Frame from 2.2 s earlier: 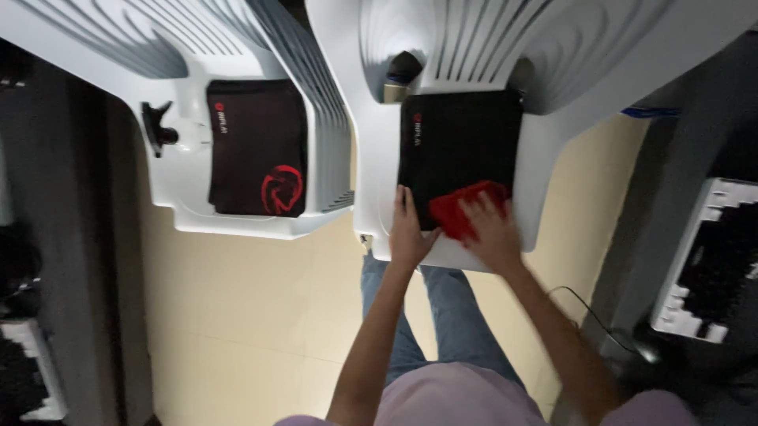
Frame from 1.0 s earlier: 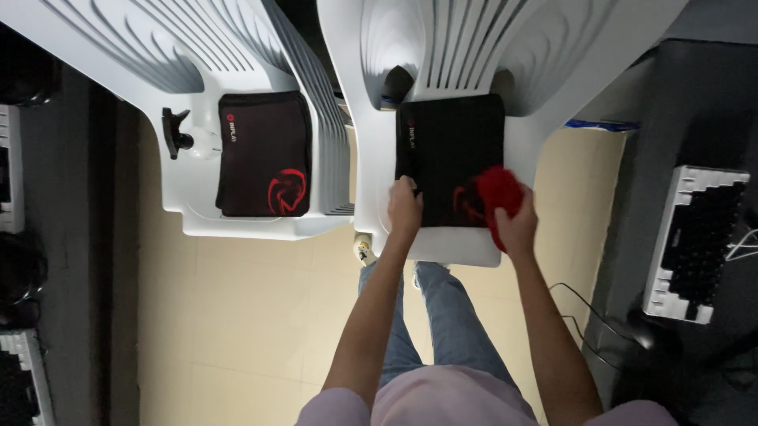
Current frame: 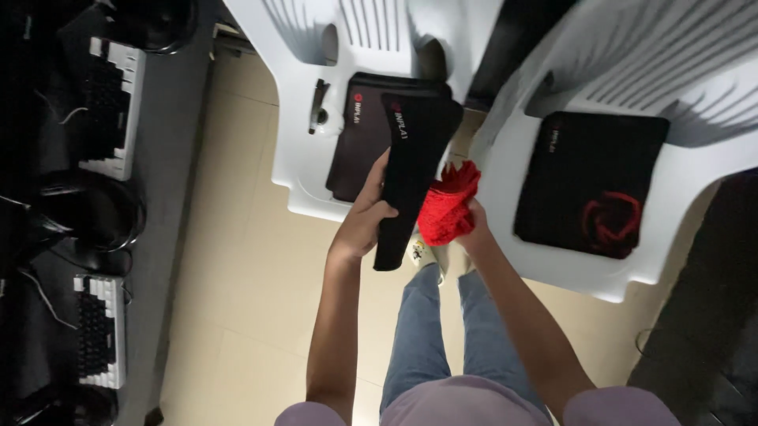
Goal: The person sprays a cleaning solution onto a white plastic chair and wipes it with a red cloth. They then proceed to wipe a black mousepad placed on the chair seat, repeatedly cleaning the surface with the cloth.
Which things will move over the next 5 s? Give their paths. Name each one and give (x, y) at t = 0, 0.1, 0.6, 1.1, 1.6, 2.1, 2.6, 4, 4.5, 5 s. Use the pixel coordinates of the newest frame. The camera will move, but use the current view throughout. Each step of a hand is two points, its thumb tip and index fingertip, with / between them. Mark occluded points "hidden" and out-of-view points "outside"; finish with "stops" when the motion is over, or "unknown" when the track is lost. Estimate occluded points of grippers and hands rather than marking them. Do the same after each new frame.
red cloth: (449, 205) (446, 194) (443, 157) (550, 202) (559, 185) (560, 224) (562, 186) (608, 128) (569, 212) (621, 238)
black mousepad with red swirl: (411, 172) (401, 162) (393, 136) stops
left hand: (389, 215)/(396, 148) (369, 210)/(374, 144) (357, 182)/(344, 156) (488, 217)/(494, 204) (536, 234)/(528, 200) (529, 227)/(524, 201) (541, 224)/(534, 197) (551, 223)/(536, 185) (551, 221)/(541, 182) (543, 207)/(531, 189)
right hand: (471, 201)/(450, 175) (463, 184)/(449, 161) (445, 160)/(444, 147) (567, 211)/(588, 186) (546, 191)/(555, 173) (543, 227)/(554, 205) (553, 194)/(563, 173) (599, 126)/(605, 126) (563, 218)/(574, 197) (622, 234)/(640, 223)

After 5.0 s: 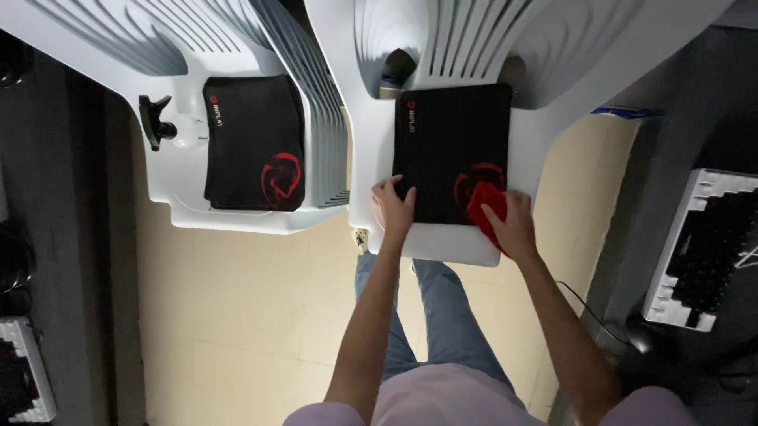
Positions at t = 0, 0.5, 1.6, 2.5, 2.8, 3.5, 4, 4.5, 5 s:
red cloth: (487, 211) (482, 249) (299, 189) (416, 202) (422, 101) (422, 100) (460, 144) (460, 209) (413, 112)
black mousepad with red swirl: (452, 155) (458, 174) (248, 138) (255, 143) stops
left hand: (414, 190)/(399, 174) (421, 212)/(413, 195) (220, 172)/(209, 156) (399, 220)/(391, 199) (401, 217)/(393, 197) (398, 212)/(388, 196) (403, 212)/(399, 191) (413, 207)/(403, 198) (415, 210)/(399, 179)
right hand: (484, 207)/(504, 193) (486, 232)/(486, 216) (288, 177)/(300, 161) (412, 205)/(419, 187) (413, 102)/(414, 81) (414, 109)/(414, 84) (457, 137)/(465, 138) (448, 225)/(447, 197) (404, 116)/(408, 96)

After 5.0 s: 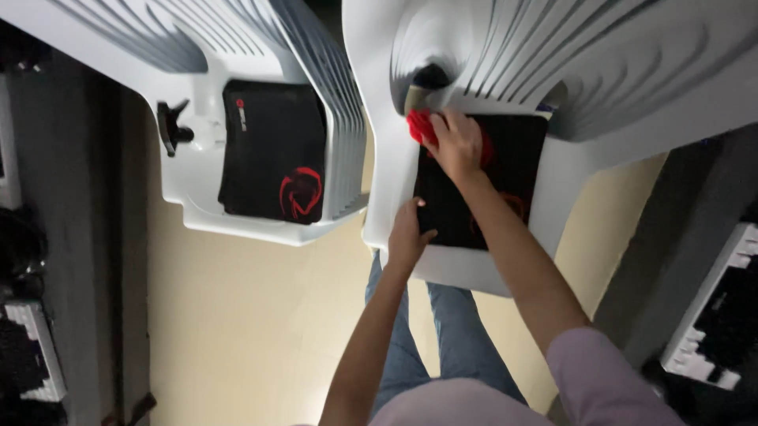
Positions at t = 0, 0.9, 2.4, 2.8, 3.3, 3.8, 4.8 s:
red cloth: (441, 135) (502, 238) (305, 194) (387, 216) (457, 225) (455, 212) (441, 149)
black mousepad with red swirl: (480, 181) (471, 180) (267, 149) stops
left hand: (434, 235)/(420, 203) (433, 212)/(418, 202) (227, 198)/(221, 172) (323, 222)/(317, 202) (432, 232)/(426, 212) (413, 226)/(407, 209) (416, 236)/(402, 213)
right hand: (431, 138)/(437, 119) (499, 230)/(519, 220) (294, 172)/(311, 152) (407, 197)/(395, 184) (472, 237)/(480, 204) (447, 239)/(447, 215) (418, 146)/(437, 136)

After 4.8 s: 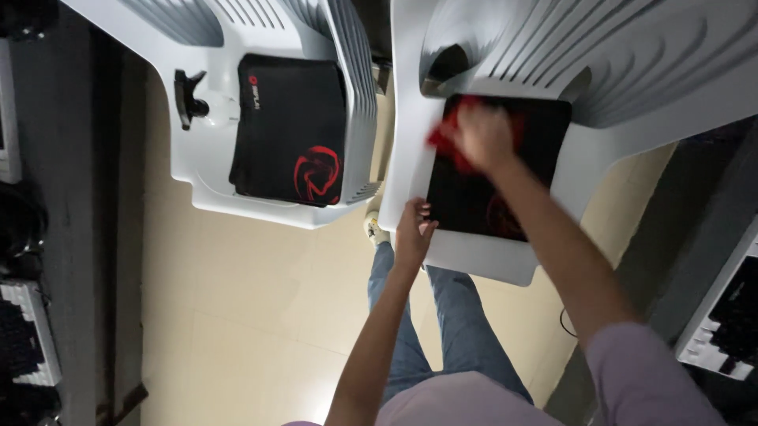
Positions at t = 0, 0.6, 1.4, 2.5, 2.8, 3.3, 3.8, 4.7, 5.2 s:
red cloth: (465, 135) (467, 182) (549, 116) (527, 130) (478, 141) (539, 213) (474, 261) (336, 199) (363, 189)
black mousepad with red swirl: (497, 168) (497, 168) (497, 168) (497, 168) (497, 168) (493, 168) (410, 208) (302, 165) (289, 138)
left hand: (436, 223)/(423, 199) (436, 220)/(419, 197) (448, 221)/(436, 188) (446, 222)/(435, 191) (446, 220)/(435, 194) (465, 210)/(457, 191) (390, 248)/(397, 209) (260, 197)/(246, 167) (271, 183)/(254, 163)
right hand: (442, 131)/(462, 121) (459, 190)/(471, 169) (528, 128)/(542, 112) (504, 141)/(526, 116) (450, 157)/(466, 134) (515, 210)/(553, 184) (494, 236)/(467, 213) (326, 185)/(334, 167) (355, 179)/(377, 158)

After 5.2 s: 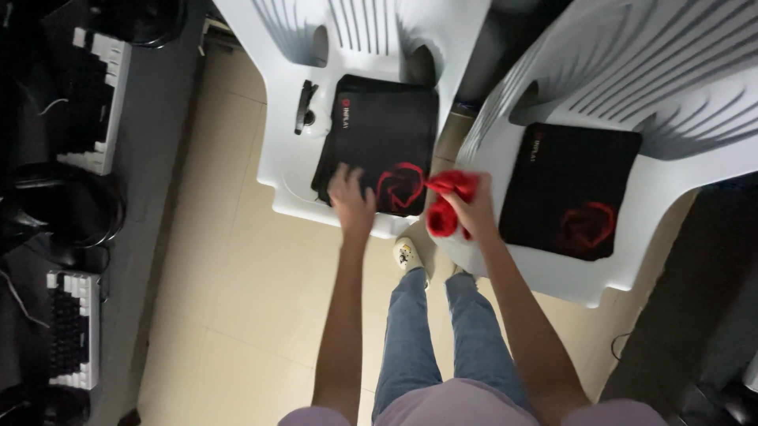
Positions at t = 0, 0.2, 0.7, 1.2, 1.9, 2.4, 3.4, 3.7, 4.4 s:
red cloth: (451, 201) (520, 220) (562, 162) (551, 246) (587, 238) (613, 189) (622, 148) (599, 201) (593, 253)
left hand: (368, 190)/(359, 169) (444, 219)/(447, 207) (514, 240)/(510, 214) (511, 231)/(513, 214) (533, 233)/(524, 202) (534, 235)/(526, 204) (526, 230)/(518, 202) (530, 227)/(523, 205) (543, 227)/(536, 197)
right hand: (445, 192)/(467, 174) (516, 222)/(538, 193) (547, 171)/(537, 156) (524, 246)/(526, 228) (568, 252)/(562, 226) (592, 196)/(593, 178) (598, 151)/(604, 129) (580, 193)/(584, 181) (605, 241)/(599, 228)

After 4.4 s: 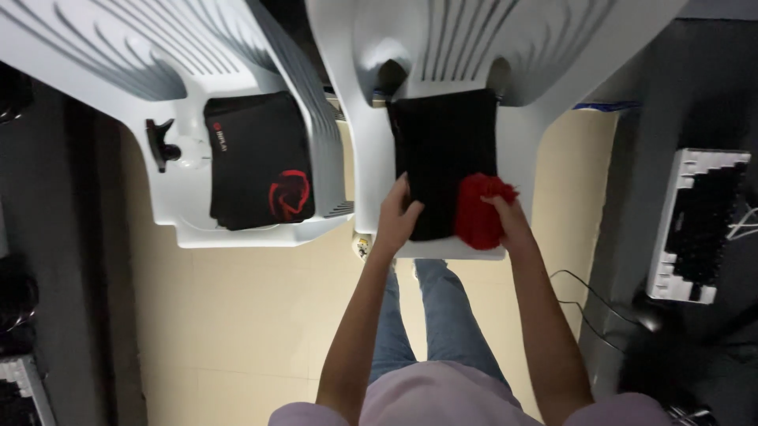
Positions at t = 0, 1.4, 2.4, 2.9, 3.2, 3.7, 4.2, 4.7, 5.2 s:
red cloth: (483, 211) (364, 181) (423, 203) (455, 132) (484, 182) (481, 175) (423, 134) (446, 125) (480, 141)
black mousepad with red swirl: (444, 163) (253, 165) stops
left hand: (416, 201)/(404, 174) (241, 214)/(212, 196) (403, 213)/(391, 187) (412, 212)/(401, 179) (419, 212)/(405, 183) (417, 212)/(396, 182) (416, 215)/(394, 184) (415, 215)/(399, 191) (417, 204)/(410, 194)
right hand: (486, 198)/(486, 185) (363, 182)/(370, 161) (420, 200)/(410, 185) (442, 122)/(443, 110) (469, 169)/(479, 168) (469, 164)/(468, 156) (406, 128)/(399, 118) (439, 114)/(437, 98) (470, 134)/(474, 108)

